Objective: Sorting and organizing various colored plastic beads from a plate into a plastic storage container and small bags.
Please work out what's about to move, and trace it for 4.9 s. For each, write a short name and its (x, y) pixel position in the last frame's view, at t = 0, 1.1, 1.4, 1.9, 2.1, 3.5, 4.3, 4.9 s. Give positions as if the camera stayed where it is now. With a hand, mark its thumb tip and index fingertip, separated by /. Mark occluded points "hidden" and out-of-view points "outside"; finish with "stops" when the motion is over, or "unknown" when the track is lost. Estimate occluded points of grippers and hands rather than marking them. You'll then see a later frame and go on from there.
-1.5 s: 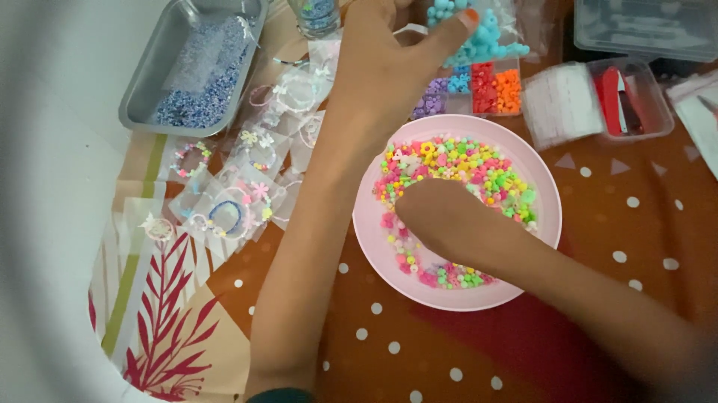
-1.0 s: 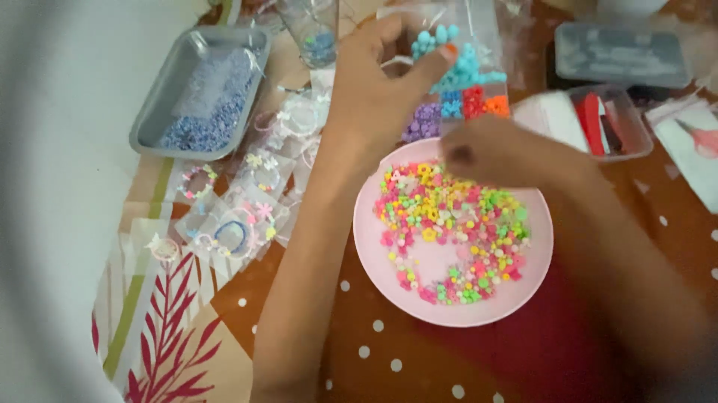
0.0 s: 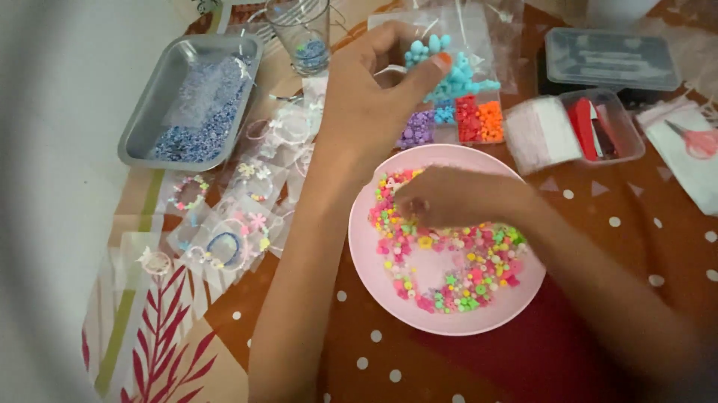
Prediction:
left hand: (445, 57)/(437, 61) (446, 57)/(437, 57) (447, 58)/(439, 55) (449, 58)/(444, 58) (451, 59)/(443, 55) (443, 58)/(442, 46) stops
right hand: (426, 219)/(423, 223) (469, 217)/(465, 234) (447, 210)/(430, 225) (459, 201)/(467, 213) (503, 189)/(504, 206) (460, 202)/(455, 212) (498, 209)/(524, 218) (474, 224)/(488, 235)

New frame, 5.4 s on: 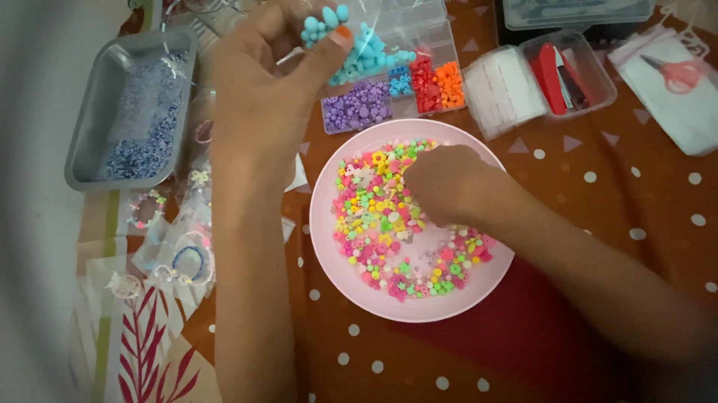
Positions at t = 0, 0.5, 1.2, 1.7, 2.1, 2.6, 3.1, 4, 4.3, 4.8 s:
clear plastic bag of light blue beads: (365, 31) (361, 25) (339, 18) (345, 24) (351, 27) (353, 30) (356, 29) (362, 32) stops
left hand: (343, 30)/(338, 23) (343, 32)/(336, 17) (321, 24)/(322, 21) (328, 27)/(329, 21) (332, 31)/(330, 2) (336, 33)/(333, 7) (338, 30)/(338, 21) (343, 33)/(341, 7) (344, 33)/(343, 8) (341, 33)/(341, 1)
right hand: (441, 206)/(441, 210) (419, 136)/(431, 149) (380, 84)/(387, 81) (394, 229)/(391, 212) (373, 172)/(364, 190) (421, 173)/(411, 196) (396, 208)/(370, 220) (367, 214)/(335, 224) (367, 211)/(336, 236) (404, 188)/(373, 193)

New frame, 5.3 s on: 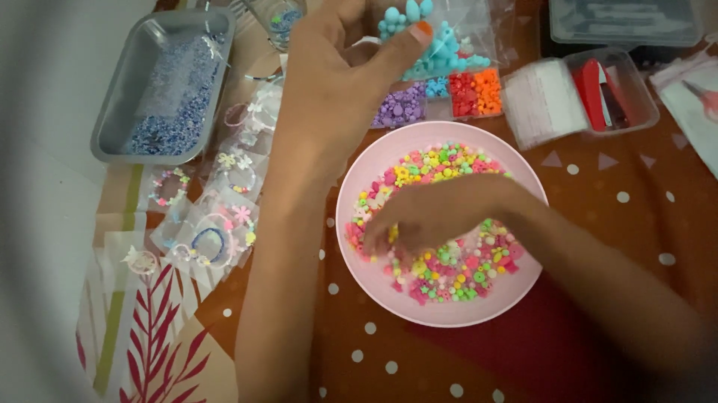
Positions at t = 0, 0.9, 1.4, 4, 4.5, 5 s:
clear plastic bag of light blue beads: (441, 31) (438, 33) (439, 32) (525, 85) (522, 71) (518, 55)
left hand: (424, 27)/(426, 2) (421, 31)/outside (424, 29)/outside (486, 134)/(486, 114) (493, 115)/(476, 103) (482, 97)/(480, 72)
right hand: (405, 263)/(373, 260) (405, 184)/(381, 184) (464, 162)/(448, 165) outside outside (548, 29)/(581, 15)

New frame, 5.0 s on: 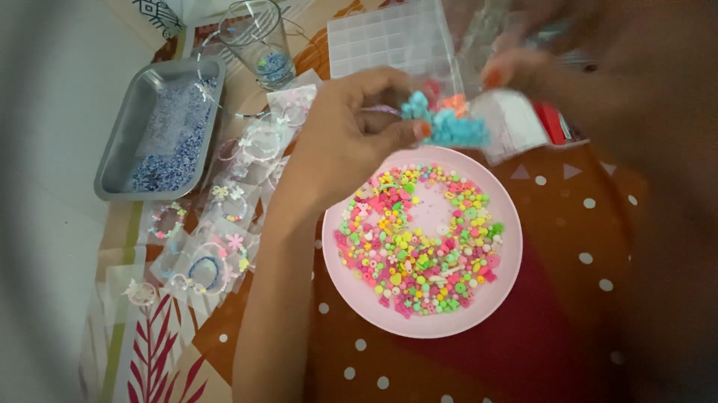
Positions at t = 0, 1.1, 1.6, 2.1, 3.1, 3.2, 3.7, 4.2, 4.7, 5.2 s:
clear plastic bag of light blue beads: (454, 90) (386, 75) (385, 78) (389, 80) stops
left hand: (429, 126)/(425, 105) (367, 70)/(382, 63) (369, 71)/(383, 65) (371, 73)/(385, 63) (373, 72)/(388, 67) stops
right hand: (475, 67)/(501, 55) (441, 166)/(437, 177) (453, 167)/(437, 177) (439, 172)/(439, 183) (432, 165)/(429, 177) (434, 169)/(426, 185) (433, 173)/(429, 179) (435, 174)/(435, 186) (439, 180)/(431, 191) (441, 175)/(442, 183)

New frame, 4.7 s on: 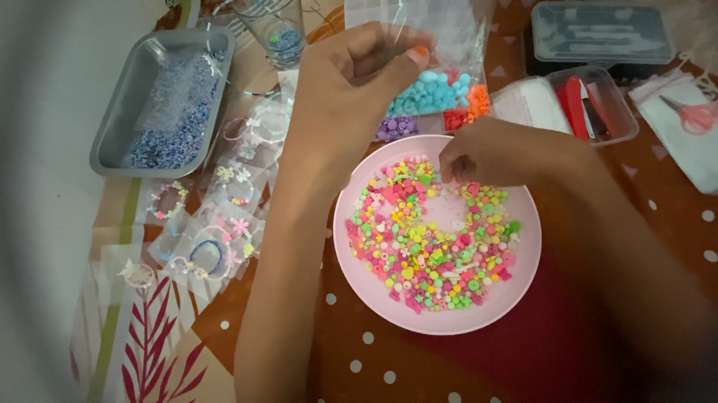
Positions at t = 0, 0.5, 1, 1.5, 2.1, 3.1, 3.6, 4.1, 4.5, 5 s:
clear plastic bag of light blue beads: (438, 63) (437, 63) (439, 64) (438, 63) (438, 63) (440, 63) (438, 62) (441, 60) (428, 52) (418, 56)
left hand: (422, 56)/(434, 47) (423, 54)/(435, 47) (424, 56)/(435, 48) (425, 54)/(436, 47) (425, 55)/(439, 46) (425, 53)/(437, 47) (424, 54)/(436, 46) (429, 57)/(440, 51) (418, 44)/(421, 36) (423, 58)/(421, 47)
right hand: (459, 173)/(449, 184) (458, 168)/(458, 177) (450, 174)/(448, 179) (454, 162)/(458, 179) (444, 169)/(435, 174) (452, 176)/(450, 187) (446, 185)/(441, 195) (441, 173)/(435, 184) (438, 164)/(442, 173) (554, 72)/(543, 72)

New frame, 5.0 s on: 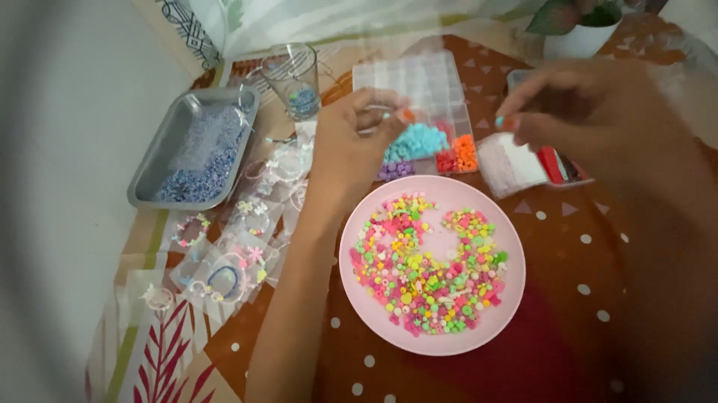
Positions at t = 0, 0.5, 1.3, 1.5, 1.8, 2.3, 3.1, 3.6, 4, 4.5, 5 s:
clear plastic bag of light blue beads: (411, 114) (477, 157) (486, 131) (483, 120) (471, 117) (458, 111) (458, 107) (459, 107) (456, 108) stops
light blue bead: (499, 121) (514, 100) hidden hidden hidden hidden hidden hidden hidden hidden hidden
left hand: (414, 116)/(413, 108) (473, 185)/(481, 165) (474, 152)/(485, 134) (468, 136)/(476, 115) (452, 119)/(458, 110) (403, 216)/(397, 217) (414, 211)/(433, 209) (411, 202)/(420, 214) (415, 214)/(436, 208) (432, 219)/(451, 210) (457, 256)/(480, 251)
right hand: (513, 126)/(504, 127) (534, 101)/(519, 105) (549, 89)/outside (498, 131)/(497, 118) (480, 132)/(481, 113) (475, 111)/(476, 121) (475, 106)/(478, 116) (473, 108)/(480, 117) (471, 110)/(474, 119) (471, 113)/(468, 122) (471, 114)/(468, 125)

